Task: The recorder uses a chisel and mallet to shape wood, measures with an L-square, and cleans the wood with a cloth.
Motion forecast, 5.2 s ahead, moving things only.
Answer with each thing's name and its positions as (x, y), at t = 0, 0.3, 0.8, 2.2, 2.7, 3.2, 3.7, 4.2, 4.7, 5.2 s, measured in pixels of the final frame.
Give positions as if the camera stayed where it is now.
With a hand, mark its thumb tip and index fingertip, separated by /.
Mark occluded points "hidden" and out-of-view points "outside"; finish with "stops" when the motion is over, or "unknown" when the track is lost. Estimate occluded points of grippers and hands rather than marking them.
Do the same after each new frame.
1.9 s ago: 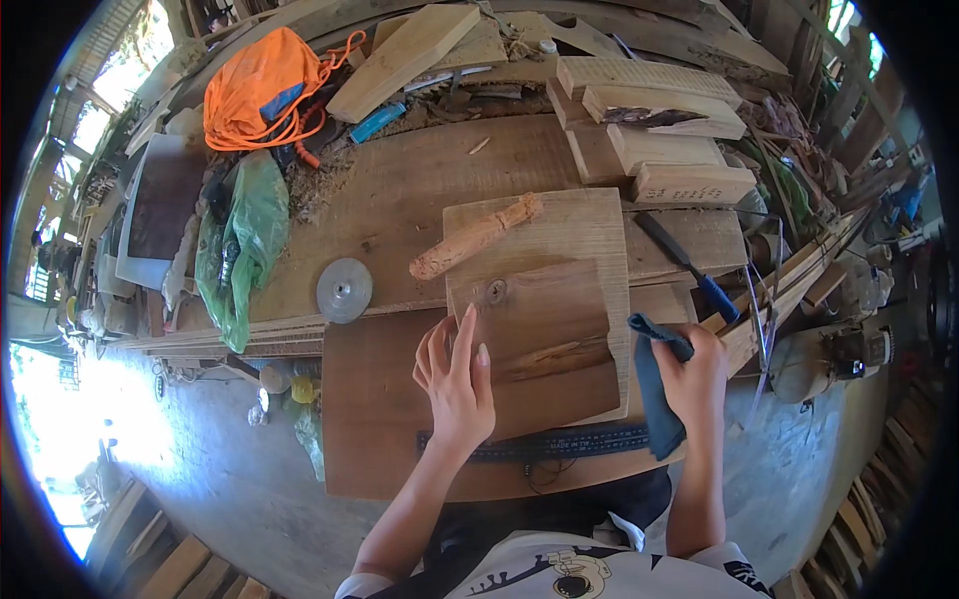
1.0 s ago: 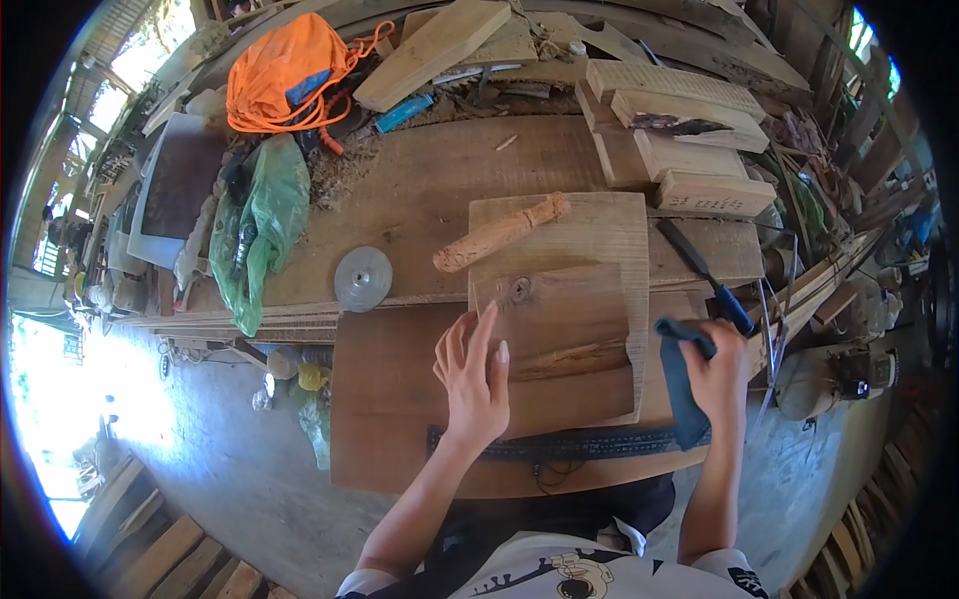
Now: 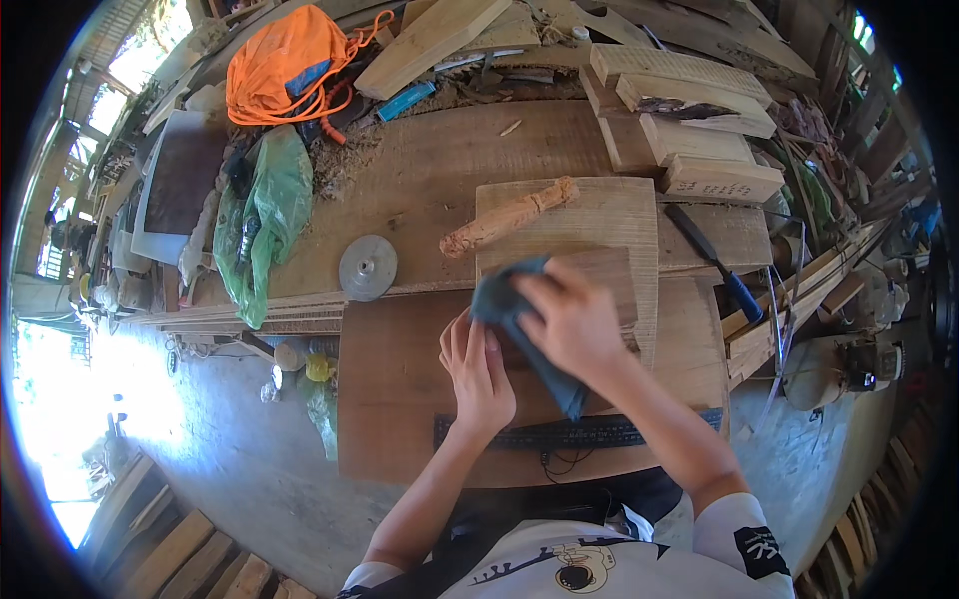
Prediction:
dark teal cloth: (521, 317) (563, 322) (578, 304) (578, 348) (588, 358) (603, 366) (602, 389) (601, 378) (601, 373) (597, 367)
left hand: (492, 349)/(481, 304) (498, 346)/(480, 301) (577, 347)/(555, 297) (569, 386)/(547, 349) (594, 407)/(561, 361) (587, 427)/(580, 374) (580, 416)/(593, 375) (583, 406)/(589, 358) (591, 398)/(584, 349) (601, 400)/(577, 338)
right hand: (525, 315)/(527, 283) (562, 300)/(567, 264) (612, 284)/(600, 270) (612, 285)/(608, 280) (614, 285)/(610, 284) (625, 283)/(615, 286) (599, 321)/(591, 319) (617, 400)/(620, 355) (631, 375)/(620, 353) (629, 374)/(622, 346)

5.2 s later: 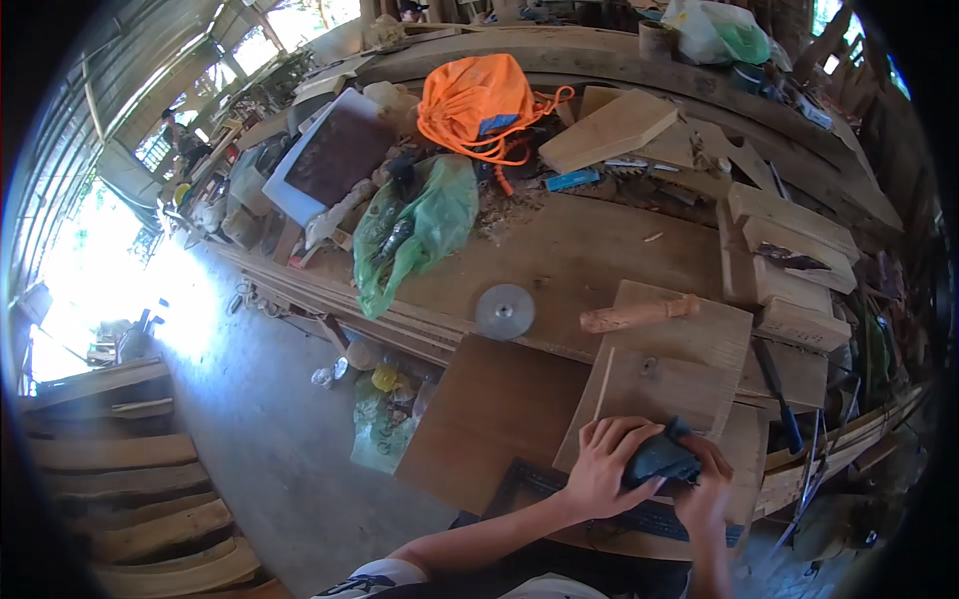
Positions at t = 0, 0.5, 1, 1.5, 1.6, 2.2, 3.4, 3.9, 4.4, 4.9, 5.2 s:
dark teal cloth: (662, 457) (674, 460) (671, 454) (655, 447) (654, 427) (652, 445) (551, 402) (538, 413) stops
black metal L-square: (632, 517) (632, 517) (632, 517) (632, 517) (632, 517) (632, 517) (632, 517) (618, 499) (614, 509) (627, 491) (622, 470)
left hand: (660, 483)/(660, 426) (674, 487)/(674, 425) (669, 468)/(673, 442) (647, 448)/(663, 421) (644, 430)/(659, 396) (642, 447)/(665, 415) (524, 432)/(518, 407) (542, 489)/(538, 465) (598, 578)/(611, 566) (619, 585)/(628, 570) outside
right hand: (685, 470)/(689, 444) (678, 470)/(691, 439) (676, 484)/(705, 439) (661, 478)/(693, 442) (659, 479)/(691, 445) (661, 475)/(689, 444) (706, 482)/(713, 474) (686, 508)/(697, 515) (695, 507)/(709, 526) (716, 485)/(731, 513) (714, 452)/(730, 482)

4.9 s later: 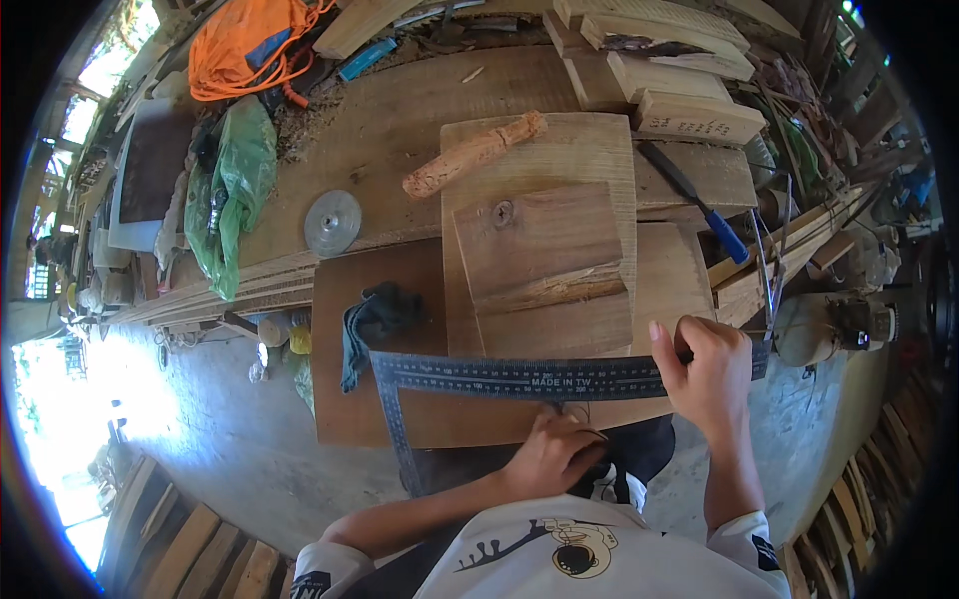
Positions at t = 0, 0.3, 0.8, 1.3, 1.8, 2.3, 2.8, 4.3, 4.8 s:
black metal L-square: (517, 380) (492, 358) (501, 267) (534, 245) (549, 209) (541, 177) (542, 178) (545, 180) (552, 181)
left hand: (597, 465)/(600, 444) (664, 515)/(662, 500) (606, 460)/(612, 422) (413, 280)/(393, 252) (443, 230)/(448, 253) (438, 208)/(441, 232) (435, 201)/(440, 226) (421, 208)/(438, 235) (424, 209)/(443, 231)
right hand: (652, 328)/(686, 357) (633, 289)/(670, 319) (626, 215)/(655, 243) (663, 177)/(682, 204) (682, 146)/(699, 168) (661, 193)/(668, 177) (582, 272)/(593, 237) (599, 272)/(619, 232) (623, 228)/(639, 200)

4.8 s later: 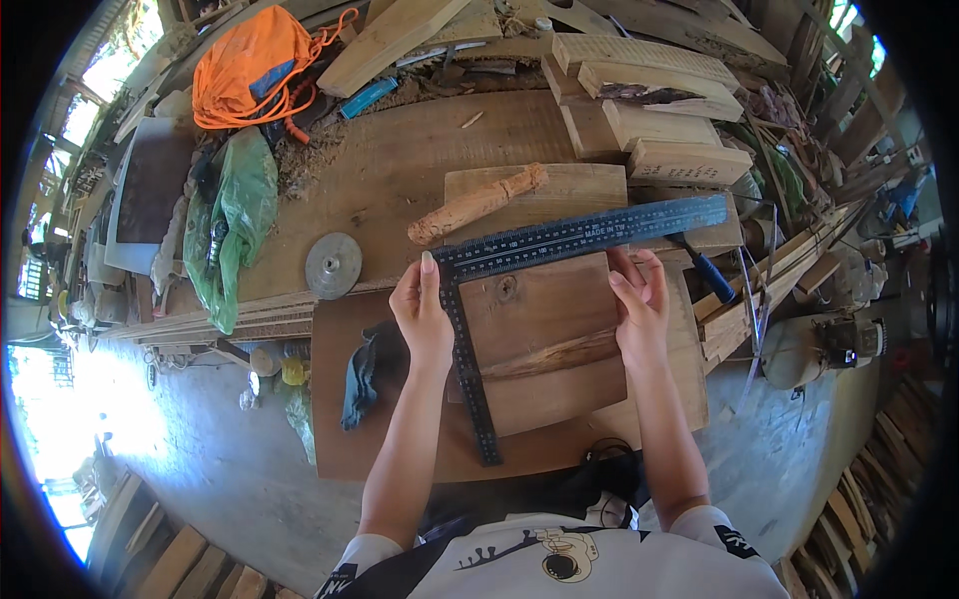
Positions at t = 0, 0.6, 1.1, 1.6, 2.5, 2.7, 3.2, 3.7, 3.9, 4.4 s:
black metal L-square: (551, 240) (556, 242) (557, 245) (561, 244) (623, 379) (633, 357) (627, 302) (623, 288) stops
left hand: (425, 256)/(442, 278) (428, 256)/(446, 275) (428, 260)/(444, 278) (428, 260)/(444, 275) (590, 341)/(583, 341) (580, 341)/(577, 306) (507, 304)/(517, 275) (534, 320)/(525, 269) (539, 323)/(528, 270) (533, 318)/(530, 268)
right hand: (614, 274)/(630, 246) (606, 278)/(621, 242) (602, 283)/(620, 243) (604, 283)/(621, 246) (621, 418)/(643, 375) (628, 394)/(648, 380) (627, 318)/(628, 328) (621, 306)/(625, 320) stops

